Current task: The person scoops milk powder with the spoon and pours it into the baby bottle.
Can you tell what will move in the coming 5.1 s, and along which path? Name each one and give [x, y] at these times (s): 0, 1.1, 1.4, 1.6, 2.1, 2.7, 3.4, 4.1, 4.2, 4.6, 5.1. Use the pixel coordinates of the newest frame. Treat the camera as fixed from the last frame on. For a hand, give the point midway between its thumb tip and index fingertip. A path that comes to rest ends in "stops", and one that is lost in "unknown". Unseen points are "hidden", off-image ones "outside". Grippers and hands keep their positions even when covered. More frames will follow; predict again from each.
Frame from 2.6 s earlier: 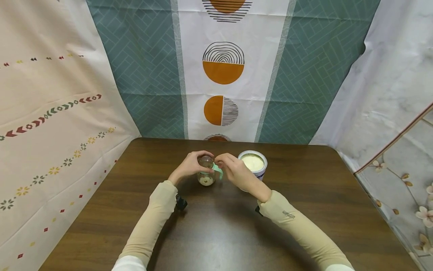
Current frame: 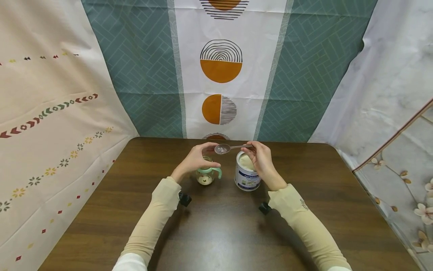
metal spoon: [233, 148] [243, 148] [247, 149] [250, 149] [256, 152] [259, 153] [256, 155] [251, 161] [252, 161] [257, 157] [263, 152]
left hand: [217, 156] [224, 157] [224, 156] [225, 156] [228, 157] [232, 158] [238, 159] [242, 161] [243, 161] stops
right hand: [248, 143] [257, 143] [260, 143] [263, 143] [268, 145] [273, 144] [260, 149] [253, 159] [254, 157] [267, 148] [278, 147]

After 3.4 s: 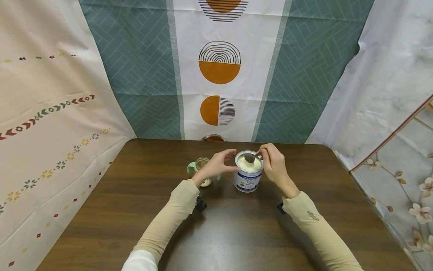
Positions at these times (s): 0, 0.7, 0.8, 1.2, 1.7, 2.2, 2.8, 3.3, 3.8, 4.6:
right hand: [260, 150] [252, 159] [254, 158] [266, 148] [276, 148] [274, 151] [272, 152] [271, 152] [270, 149] [266, 145]

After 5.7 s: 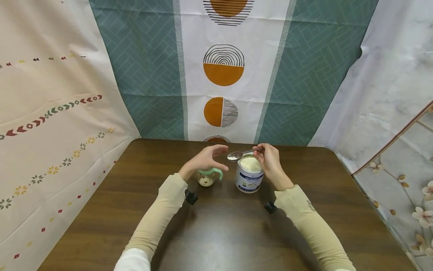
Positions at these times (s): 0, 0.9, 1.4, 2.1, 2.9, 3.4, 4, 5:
metal spoon: [245, 153] [235, 153] [230, 153] [222, 154] [215, 157] [213, 161] [213, 161] [221, 153]
left hand: [226, 158] [218, 158] [215, 159] [213, 159] [212, 162] [212, 163] [212, 163] [213, 158]
right hand: [258, 145] [248, 146] [243, 146] [234, 146] [222, 151] [214, 165] [217, 164] [234, 146]

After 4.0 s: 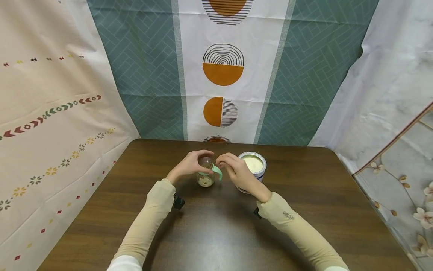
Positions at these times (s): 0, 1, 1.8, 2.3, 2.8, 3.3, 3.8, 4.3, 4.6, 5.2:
metal spoon: [212, 161] [220, 154] [225, 151] [231, 150] [237, 151] [243, 152] [252, 154] [258, 156] [260, 157] [258, 160]
left hand: [212, 164] [212, 159] [216, 159] [217, 158] [220, 157] [224, 157] [228, 157] [232, 160] [235, 161] [240, 162]
right hand: [216, 165] [233, 147] [240, 145] [245, 145] [252, 146] [257, 146] [266, 148] [271, 148] [271, 148] [266, 153]

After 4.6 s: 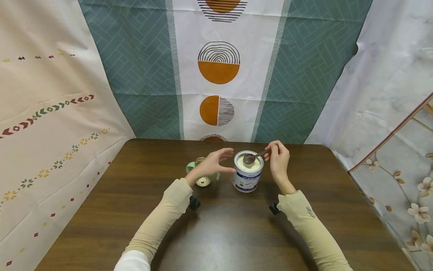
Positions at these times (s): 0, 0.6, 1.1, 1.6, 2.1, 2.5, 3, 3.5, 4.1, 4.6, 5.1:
left hand: [232, 161] [238, 161] [240, 162] [243, 160] [243, 161] [243, 161] [243, 160] [243, 160] [242, 159] [240, 157] [237, 155]
right hand: [268, 146] [263, 152] [267, 153] [267, 157] [271, 155] [278, 151] [276, 151] [275, 153] [274, 150] stops

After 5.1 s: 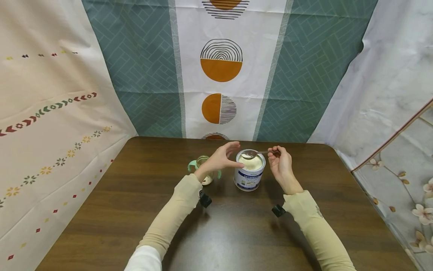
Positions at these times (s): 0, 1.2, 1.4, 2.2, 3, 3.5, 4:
metal spoon: [259, 153] [253, 151] [250, 151] [243, 152] [233, 151] [227, 151] [219, 153]
left hand: [239, 154] [231, 153] [229, 153] [222, 152] [215, 154] [213, 157] [211, 160]
right hand: [275, 147] [268, 144] [265, 144] [258, 144] [248, 144] [242, 144] [232, 146]

